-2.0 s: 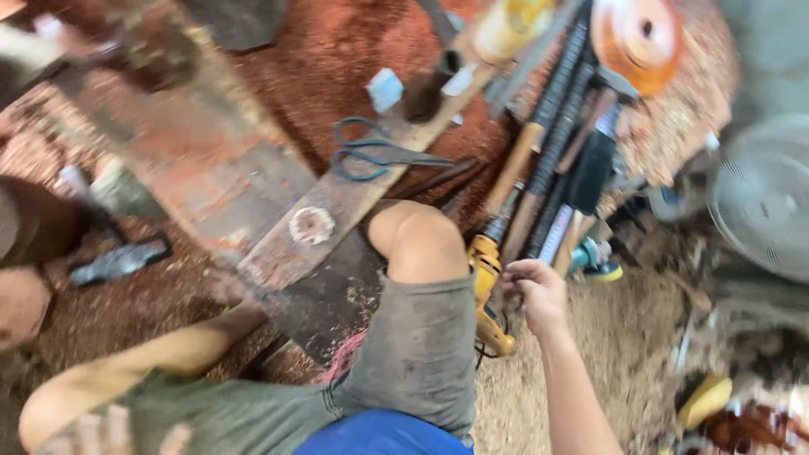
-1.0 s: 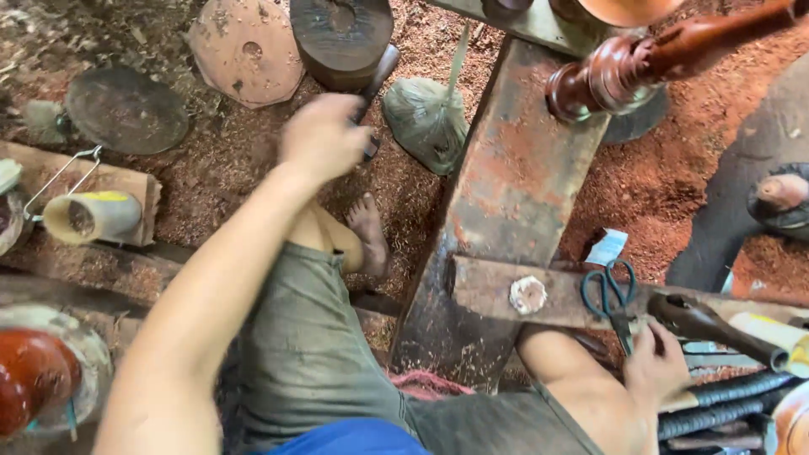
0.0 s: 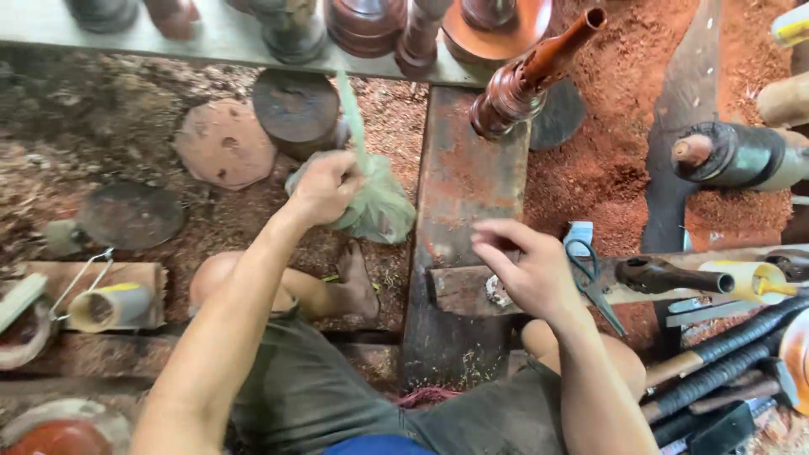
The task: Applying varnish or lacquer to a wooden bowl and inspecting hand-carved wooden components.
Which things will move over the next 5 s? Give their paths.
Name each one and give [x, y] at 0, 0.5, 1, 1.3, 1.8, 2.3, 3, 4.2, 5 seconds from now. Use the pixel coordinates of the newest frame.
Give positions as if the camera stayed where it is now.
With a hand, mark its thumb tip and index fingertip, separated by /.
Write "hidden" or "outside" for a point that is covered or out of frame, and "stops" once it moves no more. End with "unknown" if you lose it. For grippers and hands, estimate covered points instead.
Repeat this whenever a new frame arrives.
green plastic bag of sandpaper scraps: [367, 200] [459, 221] [447, 203] [448, 203] [450, 205] [458, 203] [464, 205] [482, 189] [466, 220]
left hand: [365, 184]/[356, 178] [447, 209]/[445, 199] [456, 230]/[454, 210] [463, 222]/[455, 202] [457, 197]/[455, 196] [460, 173]/[456, 181] [435, 195]/[449, 175] [431, 167]/[433, 161] [418, 229]/[387, 155]
right hand: [482, 249]/[481, 227] [490, 224]/[495, 202] [480, 211]/[484, 192] [483, 206]/[483, 196] [497, 206]/[492, 202] [483, 211]/[482, 200] [498, 213]/[508, 189] [556, 247]/[543, 246] [493, 297]/[517, 229]

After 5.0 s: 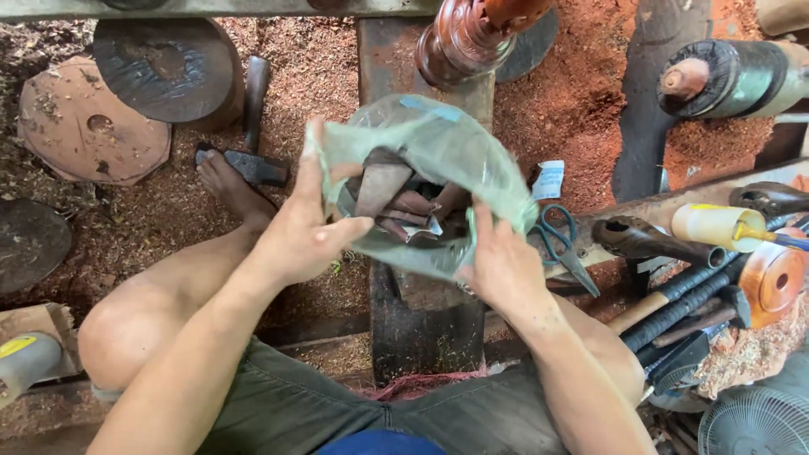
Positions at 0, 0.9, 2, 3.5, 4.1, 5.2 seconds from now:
green plastic bag of sandpaper scraps: [423, 187] [437, 175] [416, 117] stops
folded maroon sandpaper piece: hidden [442, 223] [521, 165] [442, 232] [477, 244] [456, 237]
left hand: [363, 220]/[307, 120] [371, 202]/[334, 150] [402, 168]/[395, 153] [452, 238]/[454, 234] [477, 249]/[486, 198] [455, 242]/[466, 235]
right hand: [461, 276]/[485, 195] [466, 245]/[463, 223] [531, 191]/[533, 175] [474, 252]/[490, 215] [479, 259]/[477, 228] [475, 258]/[474, 255]

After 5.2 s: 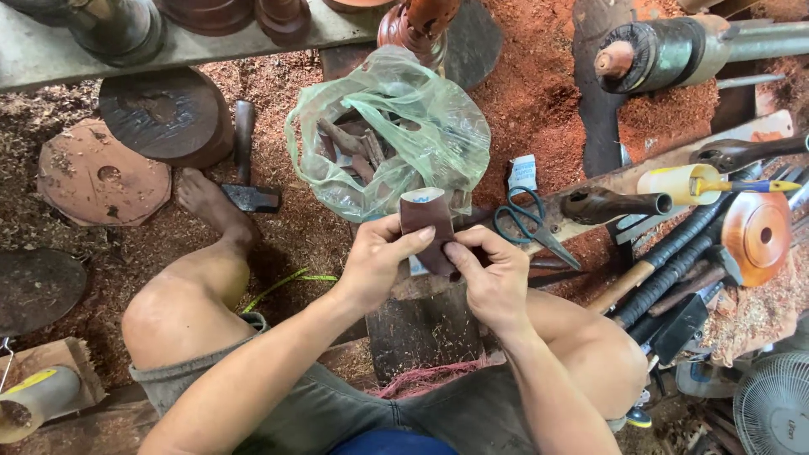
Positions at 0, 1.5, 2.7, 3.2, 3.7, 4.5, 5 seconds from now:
teal-handled scissors: [540, 233] [529, 225] [499, 250] [489, 218] [439, 264] [439, 270] [447, 273]
folded maroon sandpaper piece: [429, 230] [414, 260] [431, 242] [412, 228] [393, 215] [394, 214] [359, 198]
left hand: [427, 233]/[437, 226] [417, 261]/[435, 246] [426, 246]/[439, 230] [424, 250]/[436, 237] [408, 237]/[424, 226] [409, 240]/[423, 232] [371, 211]/[379, 206]
right hand: [449, 247]/[449, 244] [518, 195]/[511, 216] [451, 280]/[476, 236] [445, 259]/[462, 214] [410, 314]/[420, 225] [414, 323]/[426, 234] [453, 317]/[426, 270]

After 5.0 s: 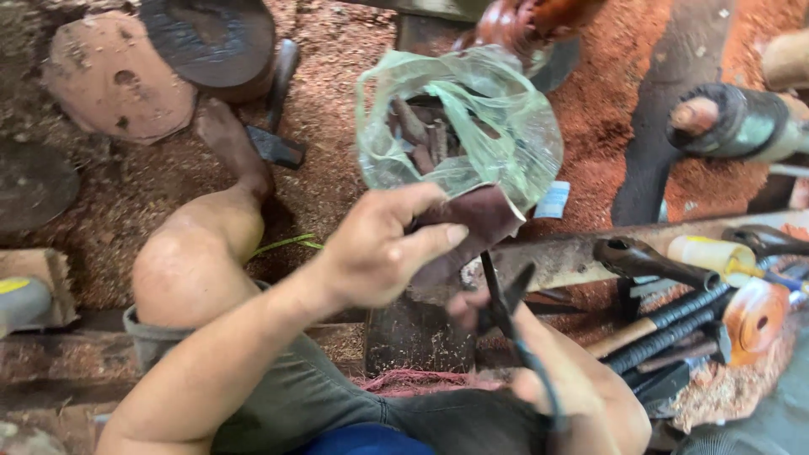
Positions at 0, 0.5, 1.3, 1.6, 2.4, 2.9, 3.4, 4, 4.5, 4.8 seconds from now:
teal-handled scissors: [503, 316] [453, 342] [458, 348] [456, 350] [579, 286] [687, 262] [622, 254] [583, 246] [538, 248] [523, 247]
folded maroon sandpaper piece: [465, 230] [436, 295] [436, 300] [436, 301] [500, 264] [470, 313] [417, 333] stops
worn brown sandpaper piece: hidden hidden hidden hidden hidden hidden hidden [441, 155] [485, 241] [472, 242]
left hand: [455, 234]/[463, 231] [424, 288]/[412, 281] [425, 297]/[421, 289] [427, 303]/[420, 294] [492, 284]/[486, 271] [443, 326]/[455, 307] [407, 161]/[417, 139] [419, 167]/[404, 170] [473, 252]/[477, 216] [465, 212]/[473, 221]
right hand: [524, 388]/[474, 299] [478, 410]/[449, 336] [482, 410]/[456, 349] [476, 414]/[460, 360] [497, 301]/[537, 264] [608, 279]/[646, 257] [572, 260]/[602, 237] [527, 258]/[553, 230] [484, 266]/[516, 236] [464, 277]/[499, 233]

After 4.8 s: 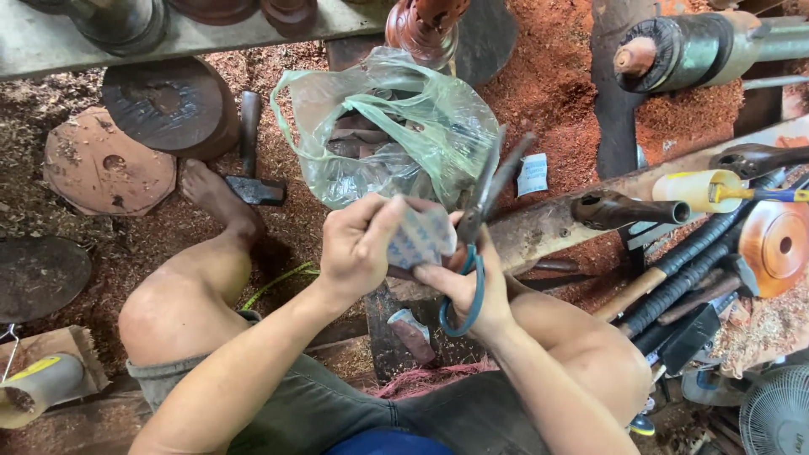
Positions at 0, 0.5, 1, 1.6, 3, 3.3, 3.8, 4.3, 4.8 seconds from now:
teal-handled scissors: [470, 227] [468, 239] [503, 213] [521, 214] [482, 250] [452, 287] [449, 287] [452, 285] [424, 323]
worn brown sandpaper piece: [420, 235] [425, 231] [422, 225] [452, 223] [401, 225] [414, 238] [415, 244] [401, 229] [385, 286]
left hand: [403, 209]/[415, 215] [411, 209]/[402, 196] [404, 205]/[400, 206] [456, 263]/[441, 228] [398, 231]/[401, 227] [409, 248]/[409, 246] [409, 257]/[411, 254] [389, 237]/[392, 230] [386, 282]/[374, 284]
right hand: [422, 269]/[446, 220] [431, 264]/[439, 216] [443, 231]/[472, 208] [483, 228]/[491, 208] [459, 288]/[467, 239] [433, 341]/[434, 258] [431, 344]/[435, 270] [448, 299]/[439, 273] [440, 377]/[425, 325]

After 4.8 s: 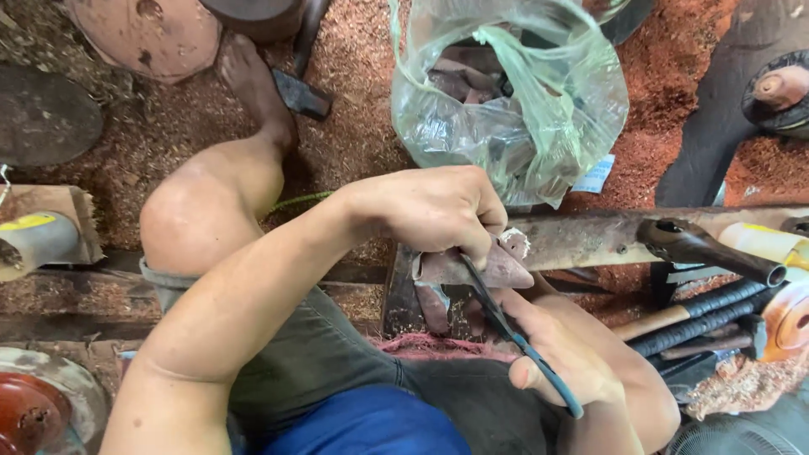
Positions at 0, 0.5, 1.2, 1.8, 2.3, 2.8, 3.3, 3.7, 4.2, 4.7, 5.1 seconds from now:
green plastic bag of sandpaper scraps: [508, 99] [508, 99] [508, 99] [508, 99] [525, 99] [554, 107] stops
teal-handled scissors: [494, 312] [492, 312] [515, 338] [674, 253] [650, 245] [614, 227] [607, 231] [628, 255] [609, 243] [648, 267] [661, 249]
worn brown sandpaper piece: [478, 265] [475, 265] [484, 253] [463, 299] stops
brown sandpaper piece with blue-printed backing: hidden hidden hidden hidden hidden [547, 240] [560, 257] [549, 253] [557, 253] [559, 224] [541, 257]
left hand: [479, 261]/[462, 258] [474, 264]/[460, 259] [469, 249]/[461, 245] [481, 217]/[473, 198] [477, 36]/[459, 36] [532, 243]/[509, 247] [563, 287]/[500, 285] [543, 225]/[507, 237] [560, 275]/[553, 251] [544, 242]/[546, 227] [536, 262]/[521, 261]
right hand: [521, 382]/[480, 309] [512, 378]/[485, 307] [527, 412]/[495, 324] [671, 290]/[634, 244] [613, 257]/[612, 228] [528, 253]/[570, 211] [550, 243]/[568, 218] [533, 271]/[582, 232] [559, 244]/[595, 233] [594, 278]/[616, 243] [569, 258]/[621, 231]

